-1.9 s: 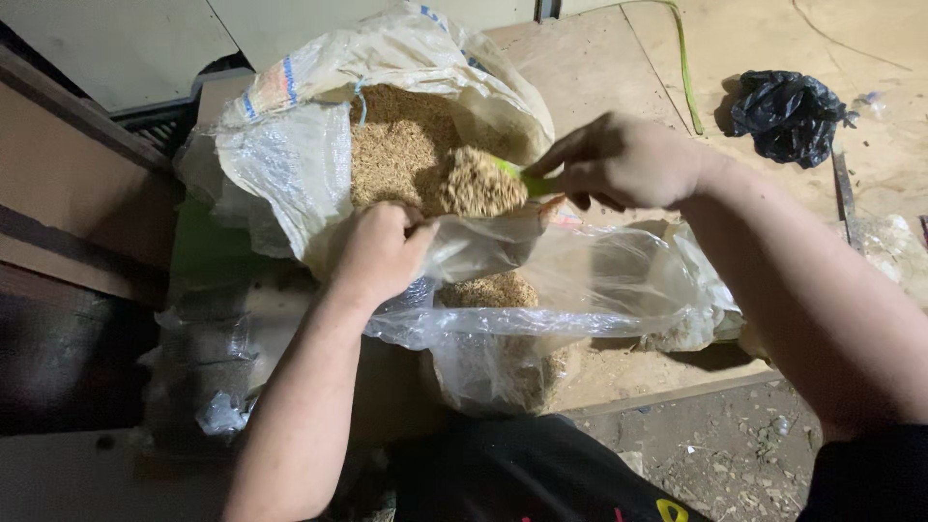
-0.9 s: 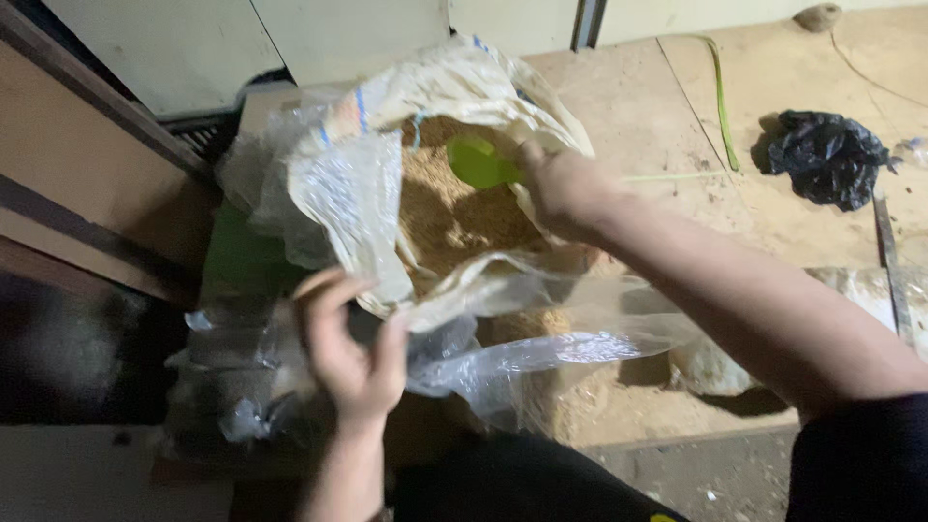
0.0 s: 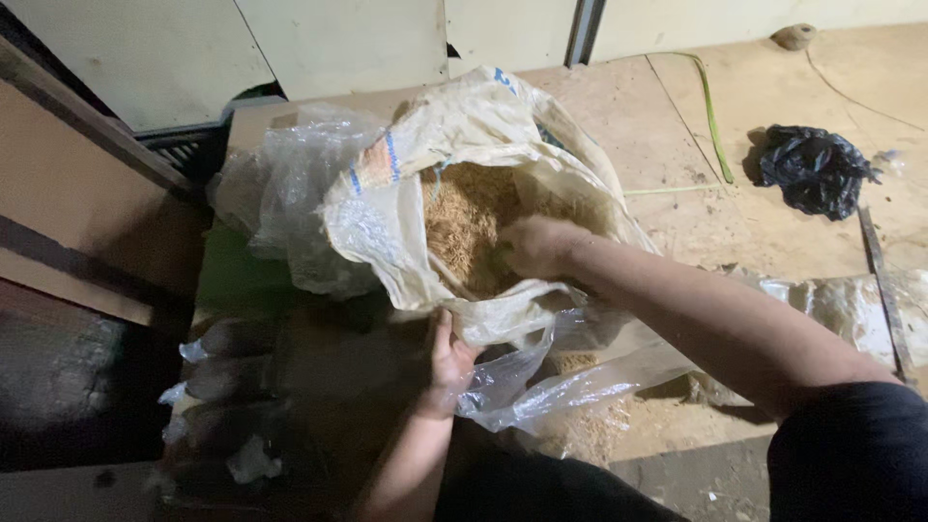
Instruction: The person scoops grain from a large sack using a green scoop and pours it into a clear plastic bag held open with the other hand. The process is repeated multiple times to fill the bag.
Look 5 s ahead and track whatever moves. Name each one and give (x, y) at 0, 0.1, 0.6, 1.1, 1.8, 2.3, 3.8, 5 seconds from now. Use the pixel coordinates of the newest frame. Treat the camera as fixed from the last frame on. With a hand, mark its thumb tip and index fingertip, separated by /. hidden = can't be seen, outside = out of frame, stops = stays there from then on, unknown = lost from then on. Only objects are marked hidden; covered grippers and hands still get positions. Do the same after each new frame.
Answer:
green plastic scoop: (493, 254) (483, 259) (508, 214) (583, 239) (751, 308) (734, 331) (642, 226) (519, 221)
white woven grain sack: (478, 210) (487, 204) (462, 216) (459, 210) (469, 217) stops
left hand: (440, 310)/(457, 289) (440, 306)/(443, 279) (400, 310)/(315, 290) (543, 330)/(537, 311) (458, 303)/(441, 301) (501, 412)/(470, 382) (422, 378)/(422, 373) (432, 306)/(439, 288)
right hand: (504, 260)/(503, 251) (507, 264)/(508, 262) (550, 225)/(540, 220) (628, 244)/(602, 246) (765, 333)/(759, 302) (695, 370)/(701, 355) (688, 274)/(683, 237) (532, 226)/(538, 223)

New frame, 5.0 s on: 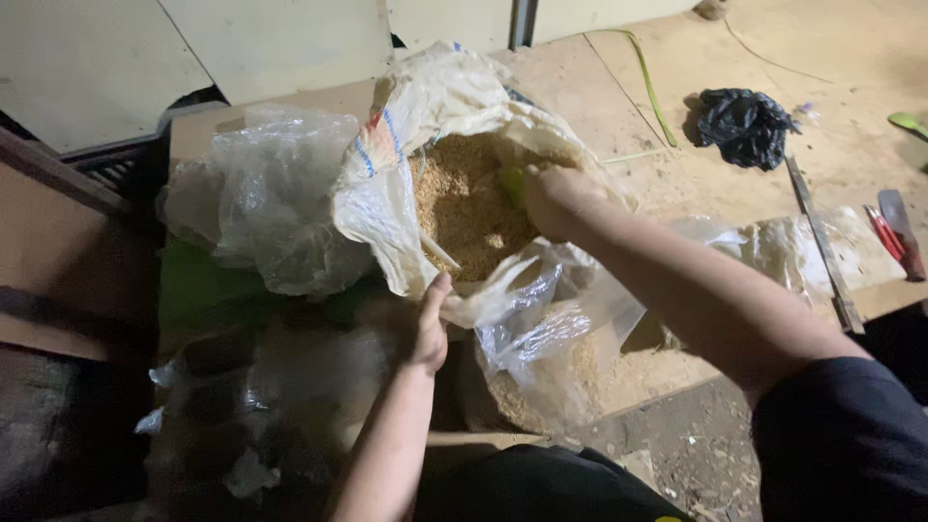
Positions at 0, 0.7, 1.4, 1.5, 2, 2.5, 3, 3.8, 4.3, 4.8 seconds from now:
green plastic scoop: (515, 186) (498, 216) (493, 194) (498, 180) (547, 169) (597, 205) (601, 257) (557, 220) (517, 246) (498, 251)
clear plastic bag with grain: (551, 341) (551, 341) (551, 341) (551, 341) (551, 341) (575, 325) (568, 341) (556, 346) stops
left hand: (440, 278)/(439, 263) (457, 278)/(434, 253) (401, 291)/(326, 269) (402, 294)/(321, 277) (590, 329)/(566, 273) (505, 267)/(500, 265) (500, 261)/(494, 269) (397, 346)/(342, 330) (433, 278)/(425, 271) (426, 293)/(425, 276)
right hand: (530, 188)/(533, 186) (524, 224)/(500, 201) (515, 206)/(504, 191) (525, 193)/(512, 181) (579, 174)/(559, 167) (639, 207)/(616, 203) (631, 259)/(601, 246) (593, 208)/(568, 200) (533, 233)/(524, 234) (516, 245)/(504, 243)

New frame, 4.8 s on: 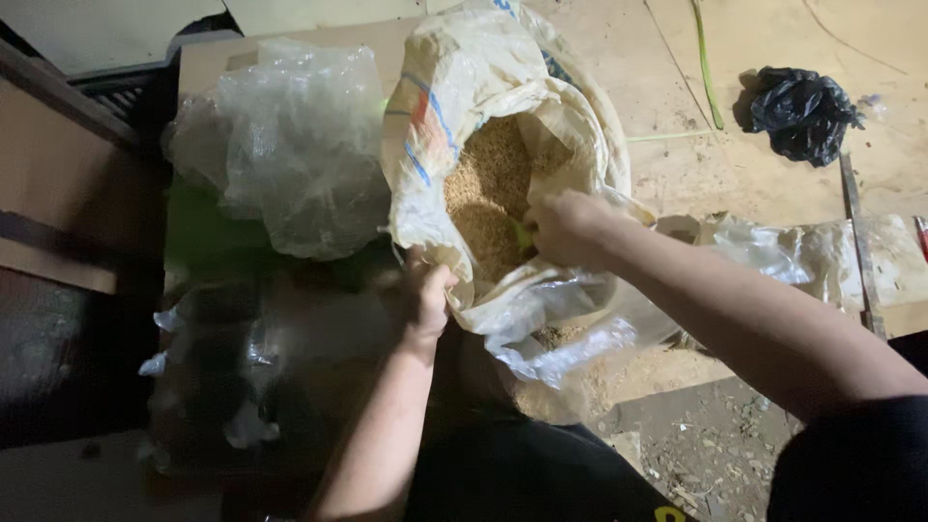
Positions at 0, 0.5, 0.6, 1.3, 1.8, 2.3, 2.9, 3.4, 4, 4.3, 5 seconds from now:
green plastic scoop: (522, 235) (503, 224) (503, 223) (566, 172) (614, 188) (617, 259) (519, 167) (566, 56) (553, 95) (547, 112) (525, 137)
white woven grain sack: (505, 167) (501, 166) (503, 168) (495, 169) (495, 169) (495, 169) (495, 169) (488, 146) (509, 161) (513, 164) (520, 164)
clear plastic bag with grain: (573, 348) (573, 348) (573, 348) (573, 348) (585, 315) (571, 308) (566, 332) stops
left hand: (442, 271)/(441, 252) (450, 284)/(444, 242) (454, 275)/(453, 243) (569, 320)/(552, 282) (517, 218)/(507, 234) (504, 189)/(491, 216) (524, 279)/(509, 289) (455, 175)/(409, 70) (465, 202)/(429, 111) (455, 202)/(435, 114) (448, 209)/(427, 121)
right hand: (542, 232)/(529, 226) (520, 235)/(511, 222) (518, 233)/(511, 217) (605, 185)/(591, 164) (661, 195)/(639, 178) (680, 243)/(670, 226) (566, 160)/(564, 157) (567, 66)/(584, 57) (556, 107)/(561, 100) (557, 107)/(558, 102) (543, 130)/(541, 125)

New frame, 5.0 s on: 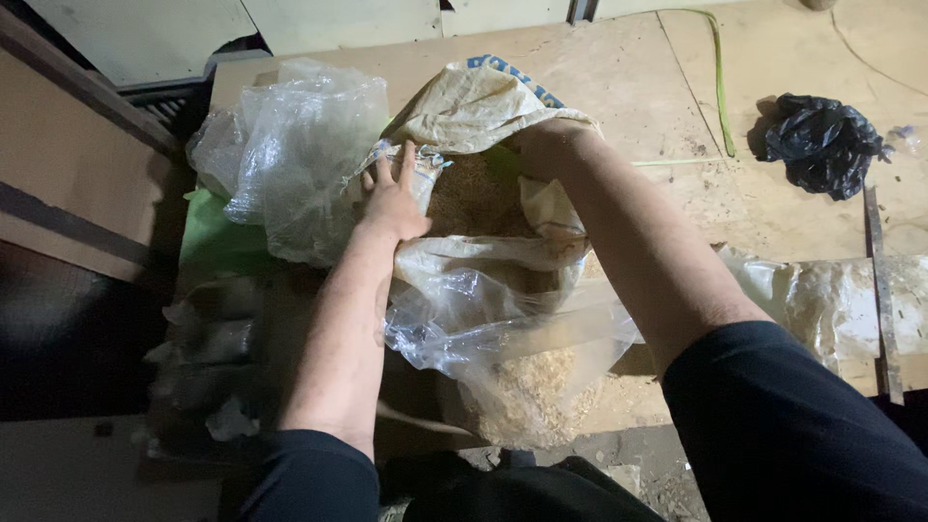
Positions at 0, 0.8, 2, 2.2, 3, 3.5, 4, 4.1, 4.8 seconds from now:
green plastic scoop: (505, 160) (498, 174) (492, 159) (502, 167) (539, 250) (500, 187) (524, 136) (528, 144) (495, 194)
white woven grain sack: (481, 186) (457, 191) (433, 205) (433, 205) (433, 205) (433, 205) (437, 189) (439, 190) (432, 182)
clear plastic bag with grain: (522, 360) (522, 360) (522, 360) (522, 360) (527, 332) (518, 346) (517, 356) stops
left hand: (426, 224)/(409, 140) (425, 221)/(413, 149) (449, 236)/(431, 242) (459, 313)/(451, 291) (451, 228)/(448, 231) (467, 277)/(456, 279) (428, 292)/(410, 268) (375, 286)/(324, 250) (416, 285)/(416, 267)
right hand: (520, 154)/(522, 149) (496, 190)/(496, 185) (524, 168)/(512, 157) (529, 173)/(518, 160) (577, 249)/(555, 236) (562, 184)/(524, 175) (534, 144)/(553, 145) (534, 147)/(550, 146) (488, 232)/(496, 235)

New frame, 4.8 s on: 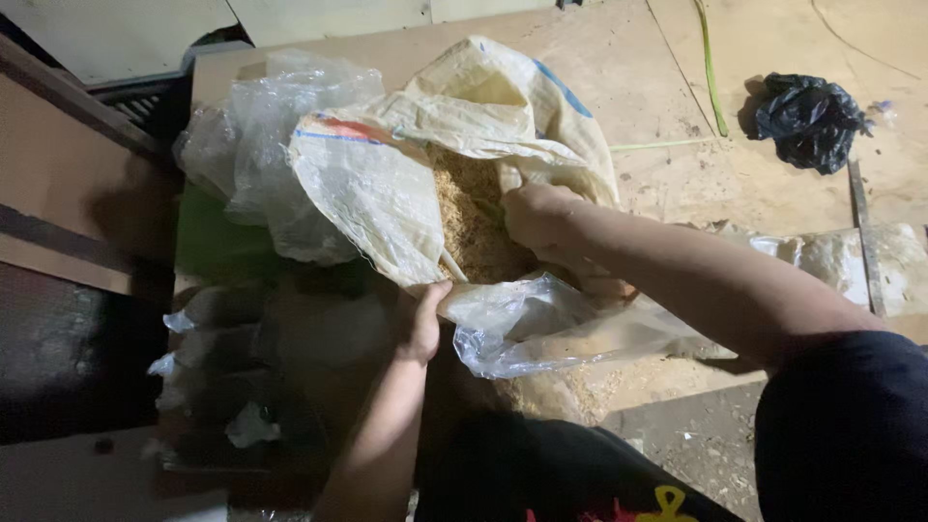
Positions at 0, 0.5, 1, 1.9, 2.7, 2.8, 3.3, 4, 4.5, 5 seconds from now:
green plastic scoop: (517, 186) (495, 223) (505, 193) (599, 224) (558, 192) (522, 231) (541, 163) (507, 224) (507, 229) (498, 233)
white woven grain sack: (464, 177) (464, 180) (494, 171) (494, 171) (494, 171) (494, 171) (475, 180) (457, 177) (463, 175) (465, 178)
clear plastic bag with grain: (558, 345) (558, 345) (558, 345) (571, 315) (559, 351) stops
left hand: (444, 284)/(440, 265) (435, 283)/(428, 259) (488, 286)/(471, 243) (500, 198)/(486, 202) (500, 259)/(487, 238) (506, 292)/(492, 246) (490, 340)/(503, 276) (506, 280)/(506, 240) (532, 294)/(499, 229) (536, 292)/(482, 220)
right hand: (510, 225)/(515, 228) (510, 230)/(500, 226) (535, 196)/(525, 197) (637, 219)/(621, 232) (602, 183)/(557, 186) (563, 221)/(557, 213) (563, 193)/(577, 182) (545, 250)/(551, 241) (525, 250)/(532, 247) (510, 241)/(507, 244)

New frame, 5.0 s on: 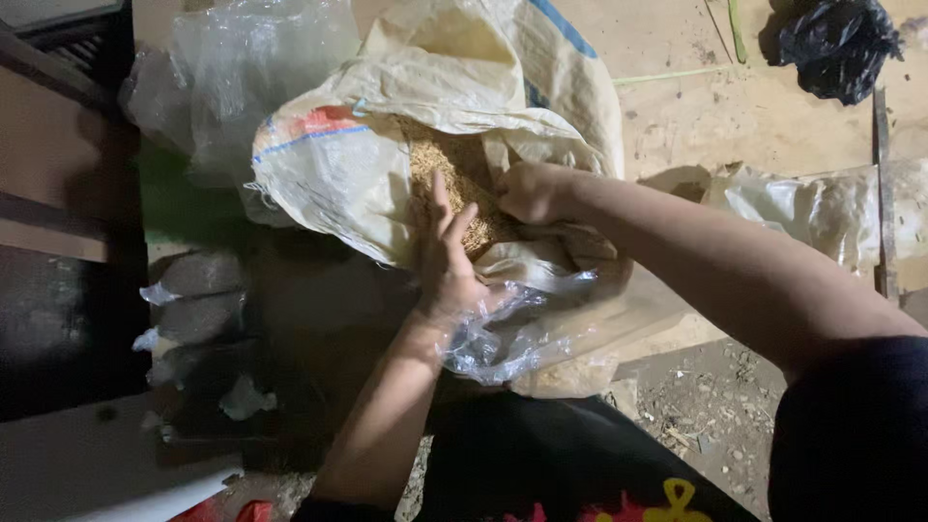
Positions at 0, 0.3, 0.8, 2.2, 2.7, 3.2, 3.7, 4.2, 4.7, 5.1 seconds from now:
green plastic scoop: (490, 196) (474, 179) (499, 160) (574, 252) (535, 188) (488, 60) (483, 115) (478, 161) (472, 199) (471, 207)
clear plastic bag with grain: (548, 334) (548, 334) (548, 334) (551, 306) (551, 336) stops
left hand: (531, 278)/(467, 202) (484, 222)/(446, 162) (481, 202)/(466, 200) (503, 203)/(486, 205) (359, 237)/(283, 234) (380, 246)/(376, 224) (389, 238)/(388, 214) (396, 232)/(388, 204) (405, 227)/(400, 201) (403, 224)/(391, 202)
right hand: (503, 206)/(500, 207) (515, 180)/(509, 180) (539, 162)/(527, 154) (646, 241)/(611, 224) (591, 183)/(556, 172) (526, 75)/(526, 57) (492, 96)/(505, 66) (502, 176)/(489, 158) (499, 207)/(475, 190) (490, 221)/(473, 200)

